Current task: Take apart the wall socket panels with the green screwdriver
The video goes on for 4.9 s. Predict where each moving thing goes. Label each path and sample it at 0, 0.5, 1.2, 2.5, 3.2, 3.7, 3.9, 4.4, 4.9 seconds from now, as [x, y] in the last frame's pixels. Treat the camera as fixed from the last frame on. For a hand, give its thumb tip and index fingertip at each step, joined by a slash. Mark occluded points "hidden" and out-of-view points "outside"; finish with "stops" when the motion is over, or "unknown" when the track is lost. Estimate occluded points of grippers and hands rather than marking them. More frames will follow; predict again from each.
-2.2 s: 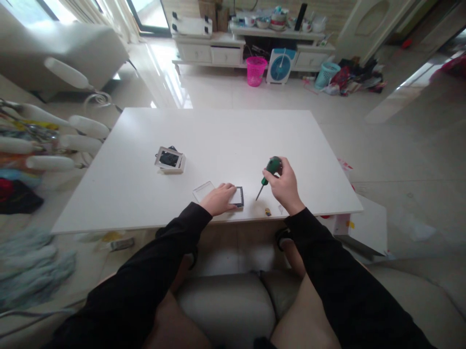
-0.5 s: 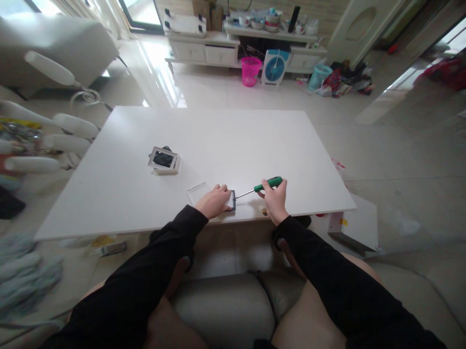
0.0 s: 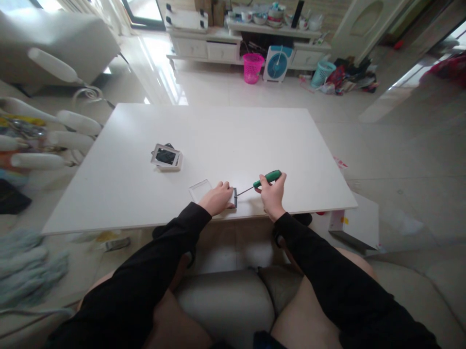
green screwdriver: [261, 182] [262, 191] [263, 190] [262, 183] [265, 186] [256, 186] [256, 186] [256, 192] [255, 193]
white rectangular switch cover: [232, 197] [232, 197] [232, 198] [235, 179] [248, 184] [238, 187] stops
left hand: [234, 207]/[233, 195] [234, 207]/[232, 196] [234, 207]/[232, 196] [235, 177]/[237, 180] [226, 189]/[227, 184] [237, 188]/[235, 185] [236, 188]/[235, 185] [239, 185]/[235, 182] [241, 184]/[234, 181]
right hand: [260, 174]/[272, 176] [265, 177]/[272, 187] [267, 179]/[275, 187] [246, 179]/[250, 178] [252, 185]/[256, 183] [242, 189]/[244, 183] [243, 188]/[244, 182] [243, 185]/[248, 181] [242, 182]/[247, 180]

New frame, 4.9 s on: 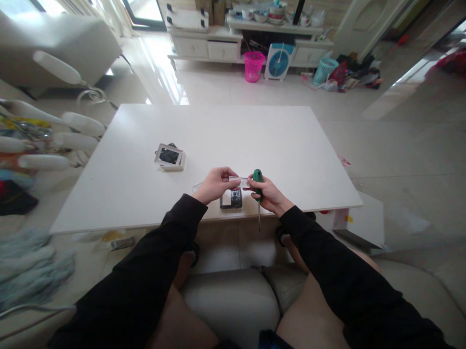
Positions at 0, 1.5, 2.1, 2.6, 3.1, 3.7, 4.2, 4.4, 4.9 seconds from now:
green screwdriver: [258, 191] [270, 173] [259, 174] [262, 178] [262, 180] [276, 174] [253, 183] [253, 183] [273, 183]
white rectangular switch cover: [241, 182] [258, 185] stops
white rectangular switch cover: [226, 198] [232, 196] [234, 196] [234, 195] [235, 195] [232, 173] [238, 178] [240, 178] [260, 183]
left hand: [245, 182]/[237, 179] [232, 204]/[231, 197] [234, 204]/[233, 196] [236, 205]/[235, 195] [237, 204]/[235, 195] [229, 166]/[240, 171] [243, 181]/[245, 179] [244, 180]/[244, 180] [229, 197]/[231, 191]
right hand: [246, 180]/[250, 179] [272, 157]/[272, 161] [260, 164]/[264, 169] [267, 162]/[271, 173] [267, 163]/[270, 175] [272, 157]/[275, 162] [245, 188]/[243, 182] [247, 185]/[245, 182] [269, 187]/[268, 186]

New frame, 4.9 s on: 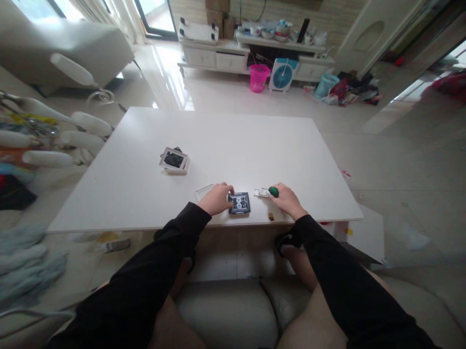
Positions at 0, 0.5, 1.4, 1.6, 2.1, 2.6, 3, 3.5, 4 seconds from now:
green screwdriver: [275, 192] [270, 191] [270, 183] [273, 181] [256, 184] [251, 184] stops
left hand: [231, 204]/[233, 197] [230, 209]/[234, 198] [234, 208]/[236, 201] [236, 208]/[237, 199] [235, 213]/[238, 198] stops
right hand: [271, 196]/[270, 194] [266, 195]/[265, 191] [259, 181]/[257, 179] [266, 170]/[265, 166] [250, 182]/[254, 171] [246, 183]/[250, 173] [245, 185]/[248, 174] [246, 183]/[250, 172] [247, 183]/[252, 171]

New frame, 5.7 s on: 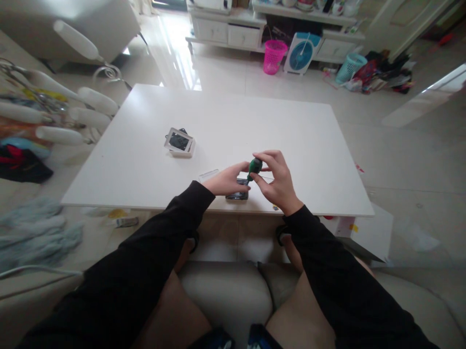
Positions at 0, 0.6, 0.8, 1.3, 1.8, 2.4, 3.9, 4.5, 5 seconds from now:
left hand: [249, 188]/[256, 172] [252, 176]/[267, 161] [258, 179]/[257, 166] [256, 158]/[263, 159] [252, 153]/[261, 156] [254, 153]/[262, 162] [267, 165]/[256, 161] [271, 167]/[259, 163] [268, 163]/[263, 162]
right hand: [255, 174]/[250, 155] [248, 193]/[246, 181] [242, 199]/[244, 189] [242, 199]/[243, 186] [242, 200]/[242, 184] [242, 200]/[242, 184] [242, 200]/[245, 188] [245, 197]/[249, 167] [255, 202]/[251, 188]

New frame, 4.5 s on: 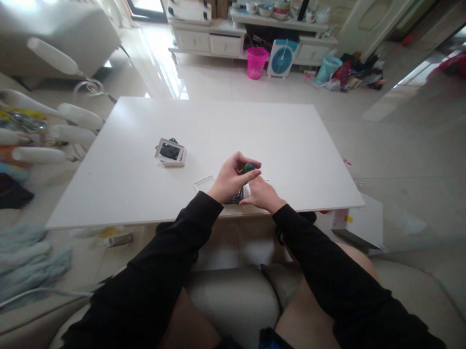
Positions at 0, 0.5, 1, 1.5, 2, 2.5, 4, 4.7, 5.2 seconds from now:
left hand: [263, 169]/[251, 166] [260, 165]/[255, 164] [264, 167]/[250, 165] [258, 161]/[251, 162] [260, 162]/[262, 171] [259, 171]/[252, 166] [260, 170]/[242, 165] [263, 175]/[247, 171] [255, 167]/[243, 166]
right hand: [242, 201]/[243, 170] [252, 204]/[246, 191] [250, 211]/[241, 202] [252, 210]/[242, 203] [247, 219]/[242, 203] [246, 221]/[242, 203] [236, 219]/[238, 200] [235, 218]/[238, 200] [239, 216]/[239, 200]

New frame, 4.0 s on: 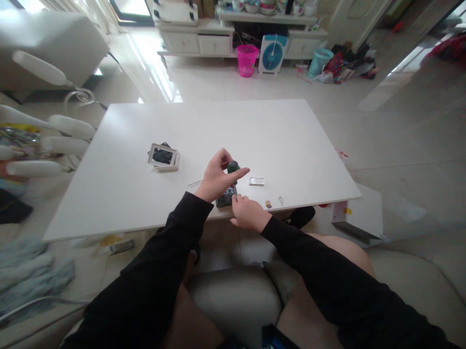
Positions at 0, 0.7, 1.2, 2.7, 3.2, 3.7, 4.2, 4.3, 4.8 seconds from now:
left hand: [250, 169]/[232, 166] [253, 174]/[238, 172] [244, 166]/[234, 166] [244, 169]/[232, 161] [243, 170]/[231, 165] [244, 166]/[248, 171] [242, 162]/[240, 165] [240, 160]/[237, 164] [240, 169]/[244, 161]

